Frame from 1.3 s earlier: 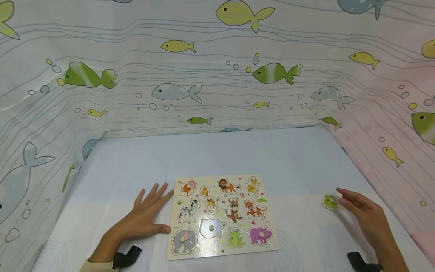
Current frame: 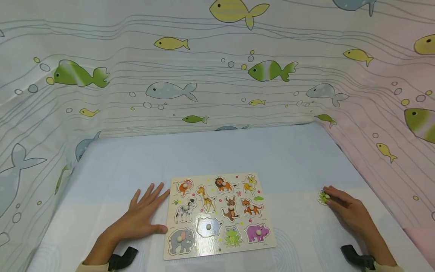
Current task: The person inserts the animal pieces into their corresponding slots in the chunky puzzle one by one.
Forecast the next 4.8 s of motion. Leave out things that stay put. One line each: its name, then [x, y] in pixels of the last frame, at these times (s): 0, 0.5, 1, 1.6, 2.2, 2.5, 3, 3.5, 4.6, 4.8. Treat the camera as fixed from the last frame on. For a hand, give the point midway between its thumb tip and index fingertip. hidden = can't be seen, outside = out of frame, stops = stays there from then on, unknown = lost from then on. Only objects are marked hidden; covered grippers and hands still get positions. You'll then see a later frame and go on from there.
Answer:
green frog puzzle piece: [325, 198] [325, 198] [325, 198] [320, 198] [297, 197] [280, 204] [259, 213] [242, 222] [233, 233] [232, 235]
right hand: [322, 195] [322, 195] [323, 195] [319, 195] [294, 196] [277, 202] [256, 212] [237, 221] [227, 234] [227, 234]

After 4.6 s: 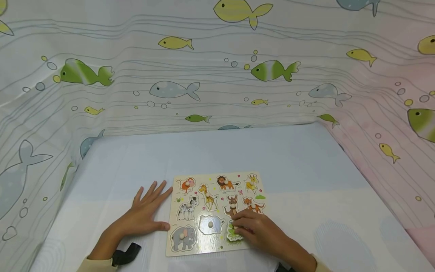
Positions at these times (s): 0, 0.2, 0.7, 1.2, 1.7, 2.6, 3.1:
right hand: [229, 232] [228, 232] [228, 234] [227, 235] [226, 236] [226, 237] [237, 220]

